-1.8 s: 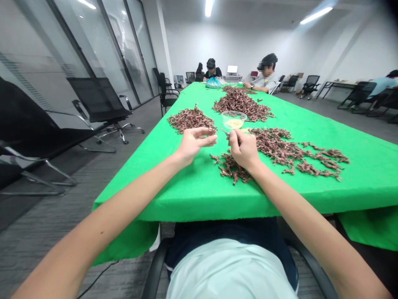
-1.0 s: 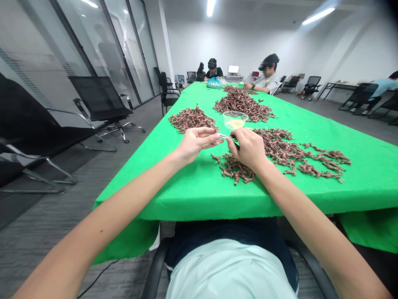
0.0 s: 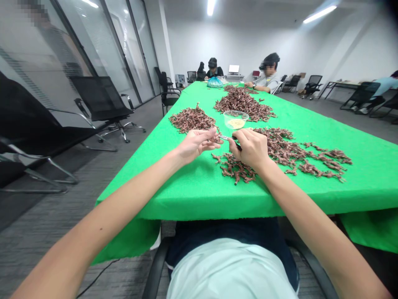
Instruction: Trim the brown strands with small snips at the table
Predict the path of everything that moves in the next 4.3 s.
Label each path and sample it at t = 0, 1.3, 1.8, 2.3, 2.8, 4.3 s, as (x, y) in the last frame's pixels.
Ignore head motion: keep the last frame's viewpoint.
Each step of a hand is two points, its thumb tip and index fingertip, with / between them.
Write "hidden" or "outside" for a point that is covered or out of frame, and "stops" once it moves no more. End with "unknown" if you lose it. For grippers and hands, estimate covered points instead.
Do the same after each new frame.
small black-handled snips: (231, 140) (229, 138) (229, 139) (229, 138) (237, 130) (231, 138)
left hand: (219, 129)/(219, 138) (224, 141)/(216, 132) stops
right hand: (229, 140)/(233, 141) (226, 139)/(231, 139) (224, 141)/(231, 141) (226, 138)/(231, 140) (239, 129)/(239, 139) (231, 137)/(231, 143)

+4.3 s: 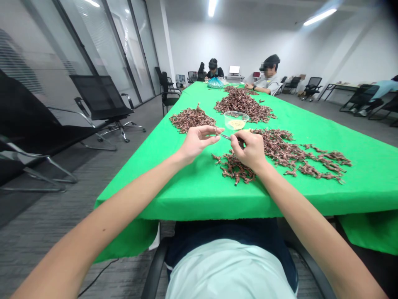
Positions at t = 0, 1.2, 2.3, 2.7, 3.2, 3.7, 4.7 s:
knobbly brown strand: (218, 132) (217, 135) (217, 136) (209, 141) hidden hidden hidden
left hand: (223, 140)/(222, 134) (223, 142)/(222, 137) (223, 144)/(220, 140) (215, 145)/(212, 144) unknown

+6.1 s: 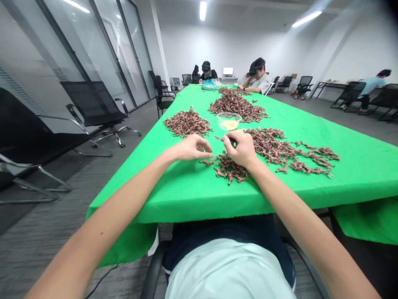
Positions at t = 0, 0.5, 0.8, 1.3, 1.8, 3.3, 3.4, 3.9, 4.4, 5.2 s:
knobbly brown strand: (207, 163) (210, 163) (213, 142) (213, 134) (214, 135) (213, 134) (212, 133) (211, 134) stops
left hand: (213, 159)/(212, 156) (212, 168)/(209, 166) (217, 145)/(215, 147) (213, 136)/(213, 133) (216, 140)/(215, 134) (216, 141)/(215, 136) (216, 140)/(215, 135) (215, 140)/(211, 135) (217, 142)/(213, 138) (219, 142)/(212, 137)

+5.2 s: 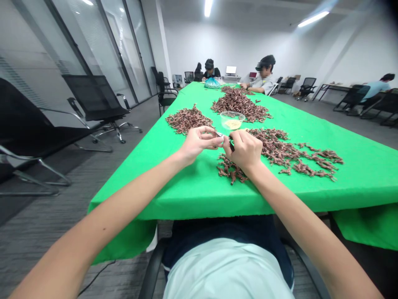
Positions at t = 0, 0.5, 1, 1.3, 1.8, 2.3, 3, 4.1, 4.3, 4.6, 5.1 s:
small black-handled snips: (226, 139) (229, 135) (227, 135) (226, 136) (224, 136) (224, 136) (224, 135) (233, 131) (233, 131) (233, 131) (238, 128)
knobbly brown strand: (215, 135) (213, 130) (217, 130) (218, 130) (218, 131) (218, 131) (217, 131) (220, 130) (214, 133) (207, 137) hidden
left hand: (223, 141)/(216, 135) (220, 136)/(215, 132) (219, 135)/(219, 130) (220, 137)/(219, 130) (222, 137)/(219, 131) (222, 137)/(220, 132) (221, 136)/(219, 132) (221, 137)/(222, 130) (217, 138)/(217, 134) (213, 137)/(209, 136) unknown
right hand: (224, 138)/(231, 143) (231, 133)/(231, 142) (229, 133)/(229, 145) (228, 134)/(227, 146) (226, 134)/(226, 145) (225, 134)/(226, 145) (227, 134)/(227, 146) (238, 129)/(234, 142) (237, 129)/(234, 141) (237, 128)/(234, 141) (241, 127)/(236, 140)

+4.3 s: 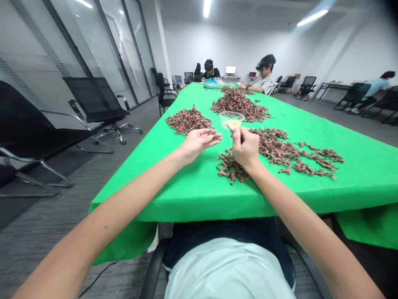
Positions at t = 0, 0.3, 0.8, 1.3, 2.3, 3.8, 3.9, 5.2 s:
small black-handled snips: (232, 131) (232, 131) (237, 128) (241, 125) (239, 127) (235, 129) (234, 129) (232, 133)
knobbly brown strand: (213, 133) (206, 137) hidden hidden hidden hidden hidden hidden
knobbly brown strand: hidden hidden (225, 156) (225, 156) (216, 150) (221, 133) (223, 130) (222, 129)
left hand: (216, 138)/(217, 134) (212, 137)/(208, 137) unknown
right hand: (236, 129)/(233, 141) (236, 128)/(234, 141) (240, 127)/(236, 139) (247, 124)/(237, 134) (243, 126)/(235, 137) (239, 127)/(232, 139) (237, 128)/(231, 140) (232, 137)/(232, 134)

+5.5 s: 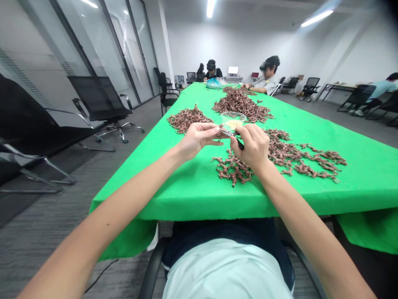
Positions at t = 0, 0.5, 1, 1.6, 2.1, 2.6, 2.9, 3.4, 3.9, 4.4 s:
knobbly brown strand: (222, 131) (222, 133) (220, 137) (216, 141) (222, 129) (219, 127) (221, 128) (222, 128) (219, 126) (221, 134)
left hand: (222, 130)/(225, 132) (221, 131)/(223, 134) (219, 134)/(221, 137) (218, 136)/(220, 141) (224, 132)/(225, 128) (222, 129)/(221, 126) (223, 131)/(223, 127) (224, 133)/(224, 128) (221, 130)/(220, 128) (219, 132)/(221, 134)
right hand: (231, 139)/(233, 135) (231, 139)/(234, 134) (229, 140)/(233, 136) (226, 143)/(233, 141) (231, 134)/(230, 141) (236, 131)/(233, 142) (233, 132)/(232, 142) (231, 133)/(230, 145) (233, 131)/(232, 142) (229, 137)/(232, 137)

